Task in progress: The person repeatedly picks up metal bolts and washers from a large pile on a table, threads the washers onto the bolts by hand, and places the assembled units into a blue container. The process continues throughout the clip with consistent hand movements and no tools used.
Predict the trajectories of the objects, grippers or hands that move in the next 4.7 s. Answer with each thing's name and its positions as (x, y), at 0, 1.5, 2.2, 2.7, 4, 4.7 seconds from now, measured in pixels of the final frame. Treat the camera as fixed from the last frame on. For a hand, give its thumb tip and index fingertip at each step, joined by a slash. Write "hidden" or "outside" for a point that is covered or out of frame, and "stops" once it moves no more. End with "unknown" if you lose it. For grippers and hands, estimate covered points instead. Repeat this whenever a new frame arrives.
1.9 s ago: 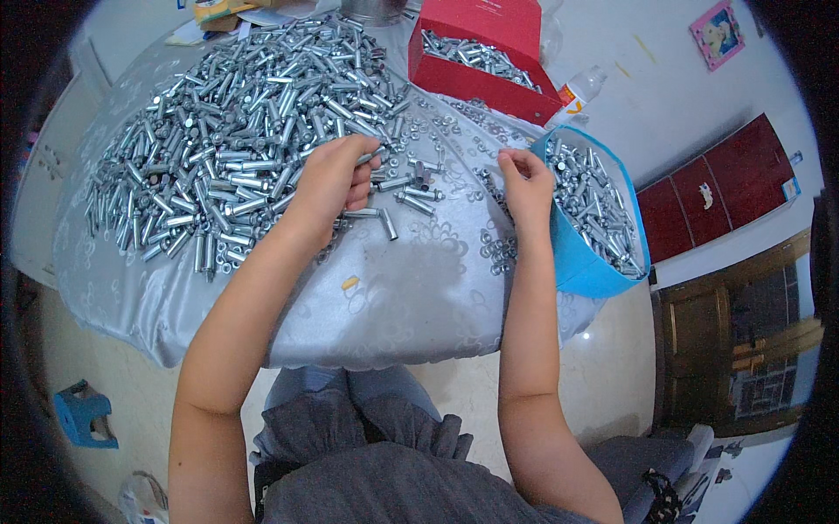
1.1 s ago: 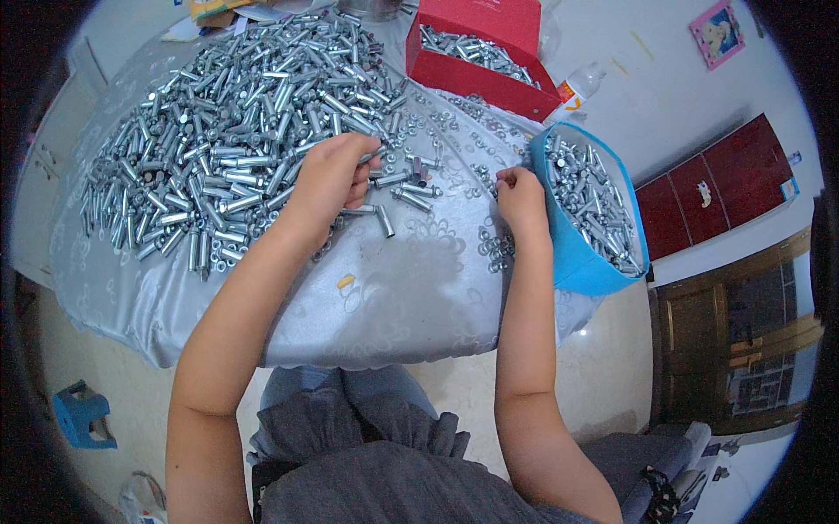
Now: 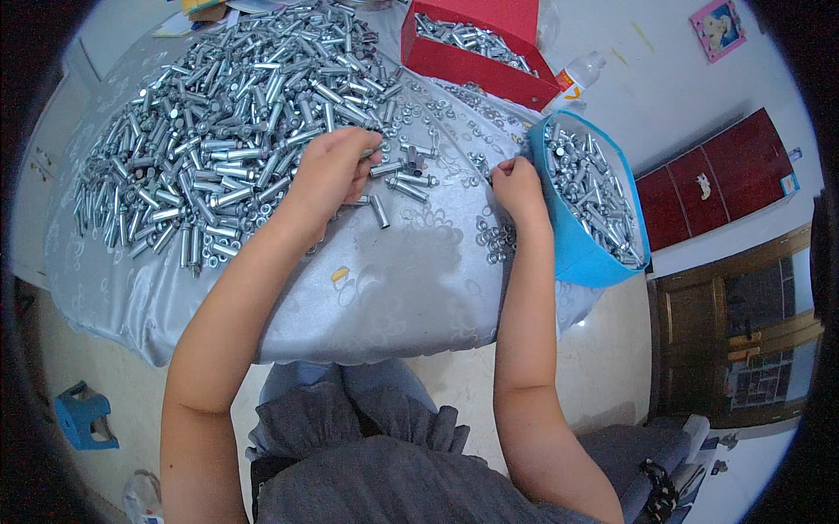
silver expansion bolt with sleeve: (368, 151) (394, 188) (380, 180) (387, 182) stops
flat metal washer: (494, 172) (412, 187) (397, 176) hidden hidden hidden
small metal lock washer: hidden hidden hidden hidden (487, 183) (474, 158)
left hand: (376, 135)/(373, 157) (406, 173)/(401, 193) (387, 159)/(389, 182) (399, 144)/(397, 189) (401, 166)/(407, 188) (400, 168)/(406, 189)
right hand: (499, 170)/(503, 171) (421, 184)/(418, 171) (407, 179)/(404, 170) (404, 176)/(403, 173) (494, 188)/(499, 187) (479, 163)/(481, 159)

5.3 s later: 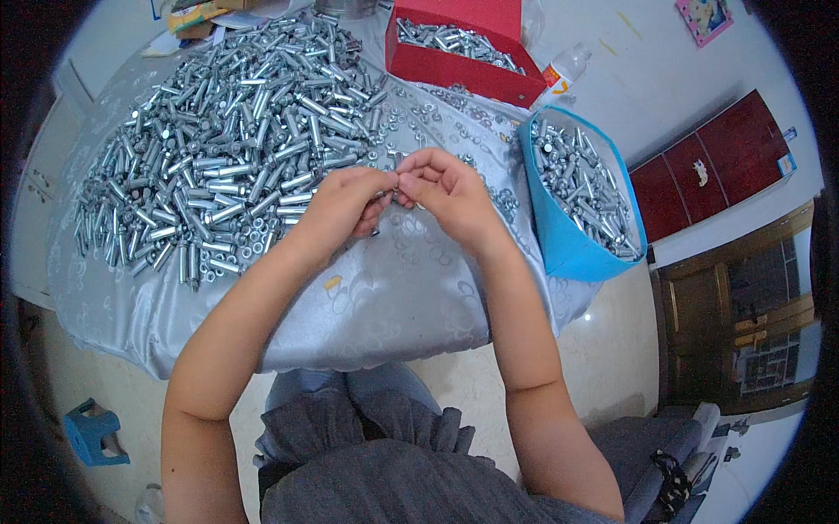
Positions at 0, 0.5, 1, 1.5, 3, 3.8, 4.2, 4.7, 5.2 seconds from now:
silver expansion bolt with sleeve: (380, 195) (370, 188) (384, 193) (379, 192) (380, 207) (378, 218) (388, 230) (378, 190) (381, 190)
flat metal washer: hidden hidden hidden hidden (395, 206) (392, 219) (401, 231) (390, 186) (393, 186)
silver hex nut: hidden hidden hidden hidden (404, 203) (403, 219) (412, 232) (398, 184) (403, 183)
left hand: (392, 174)/(390, 197) (380, 167)/(378, 193) (389, 175)/(386, 200) (386, 173)/(384, 195) (391, 172)/(398, 205) (384, 165)/(384, 234) (390, 159)/(387, 242) (372, 150)/(378, 206) (376, 147)/(367, 206)
right hand: (405, 180)/(400, 170) (394, 190)/(390, 178) (401, 195)/(396, 174) (469, 160)/(475, 154) (406, 206)/(404, 196) (404, 224)/(402, 213) (411, 237)/(410, 219) (405, 186)/(395, 162) (408, 193)/(408, 180)

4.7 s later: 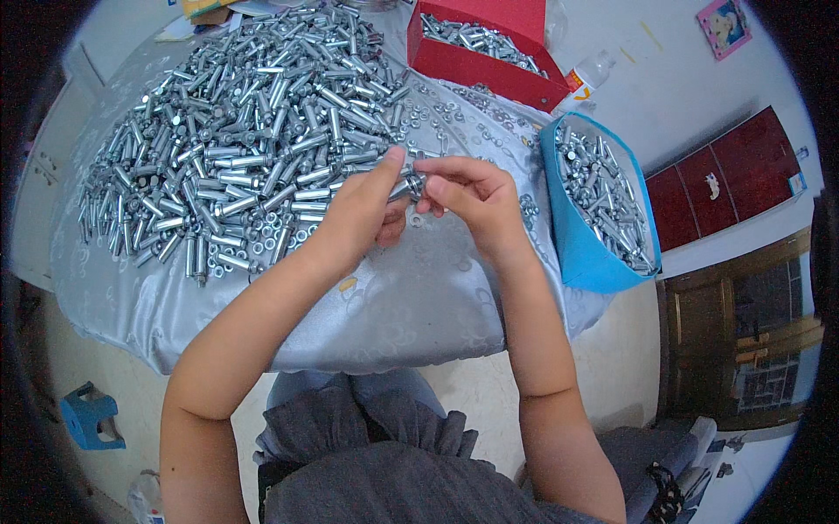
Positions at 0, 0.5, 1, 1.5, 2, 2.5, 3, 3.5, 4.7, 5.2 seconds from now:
silver expansion bolt with sleeve: (400, 190) (403, 190) (411, 201) (407, 196) (408, 196) (407, 201) (412, 203) (410, 209) hidden hidden
flat metal washer: (413, 186) (417, 187) (422, 201) (421, 194) (420, 194) (419, 200) hidden hidden hidden hidden
silver hex nut: (422, 185) (427, 184) (433, 202) (433, 191) (432, 193) (427, 200) (428, 201) hidden hidden hidden
left hand: (395, 148)/(399, 206) (400, 145)/(388, 206) (412, 153)/(398, 217) (409, 152)/(392, 215) (411, 158)/(396, 216) (410, 158)/(390, 219) (416, 163)/(406, 224) (406, 167)/(399, 214) (320, 95)/(355, 138) (283, 76)/(309, 105)
right hand: (429, 188)/(419, 162) (431, 195)/(431, 181) (433, 212)/(433, 187) (432, 211)/(433, 185) (433, 207)/(435, 187) (428, 217)/(433, 190) (427, 219)/(436, 199) (414, 192)/(413, 216) (484, 144)/(481, 179) (393, 231)/(409, 217)

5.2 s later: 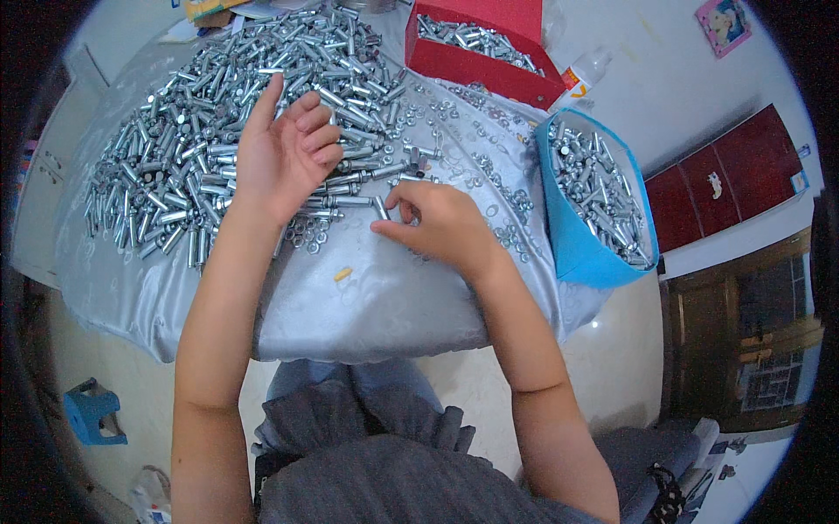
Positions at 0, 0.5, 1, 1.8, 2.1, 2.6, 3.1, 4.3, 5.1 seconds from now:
silver metal sleeve: (381, 210) (396, 203) (394, 204) (394, 195) (393, 195) (396, 193) (408, 188) (407, 190) (412, 180)
left hand: (281, 77)/(305, 103) (246, 123)/(237, 116) (254, 118)/(237, 86) (270, 68)/(275, 56) (266, 66)/(271, 54) (270, 64)/(273, 53) (261, 78)/(267, 60) (264, 85)/(263, 93) (266, 72)/(263, 77)
right hand: (387, 224)/(403, 211) (399, 214)/(404, 201) (400, 215)/(406, 206) (403, 211)/(410, 198) (401, 211)/(408, 201) (404, 209)/(409, 198) (413, 204)/(418, 192) (411, 205)/(416, 192) (416, 199)/(422, 186)

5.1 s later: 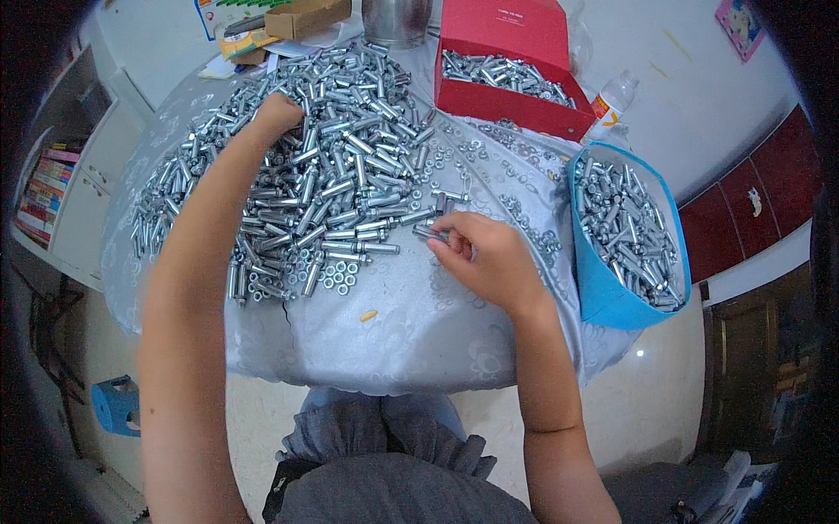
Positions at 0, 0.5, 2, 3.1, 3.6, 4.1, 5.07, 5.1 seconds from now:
silver metal sleeve: (429, 233) (425, 239) (430, 233) (448, 215) (436, 223) hidden hidden hidden
bare silver bolt: hidden hidden (256, 81) (408, 200) (434, 221) hidden hidden hidden
left hand: (299, 112)/(298, 117) (296, 110)/(290, 101) (273, 86)/(264, 88) (437, 204)/(429, 186) (463, 211)/(453, 216) (450, 187)/(444, 209) (446, 191)/(435, 207) (449, 196)/(437, 211)
right hand: (438, 247)/(444, 234) (434, 251)/(438, 237) (436, 246)/(441, 234) (448, 230)/(454, 220) (445, 229)/(448, 212) (479, 200)/(476, 191) (465, 223)/(470, 214) (467, 219)/(470, 210)

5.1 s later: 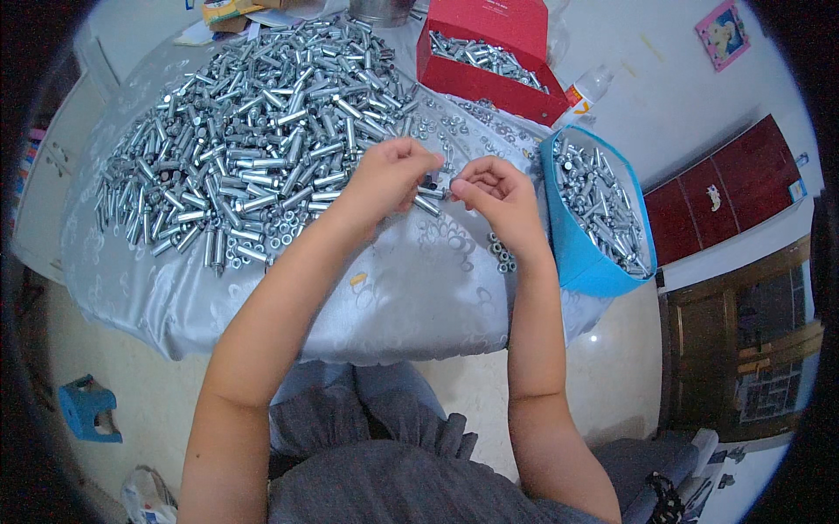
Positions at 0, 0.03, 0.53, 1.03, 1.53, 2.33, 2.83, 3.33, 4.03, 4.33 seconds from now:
small metal lock washer: hidden hidden hidden hidden hidden (482, 162) (456, 174) (453, 175) hidden hidden
left hand: (440, 156)/(428, 170) (443, 161)/(431, 175) (450, 169)/(439, 186) (451, 162)/(439, 185) (437, 147)/(435, 170) (439, 158)/(439, 182) (450, 172)/(452, 195) (448, 170)/(449, 192) (452, 174)/(445, 191) (443, 169)/(439, 185)
right hand: (456, 188)/(460, 181) (458, 184)/(461, 176) (462, 184)/(463, 178) (449, 186)/(447, 177) (512, 153)/(513, 149) (485, 168)/(485, 169) (462, 178)/(455, 181) (458, 181)/(454, 177) (451, 190)/(450, 175) (487, 183)/(492, 176)

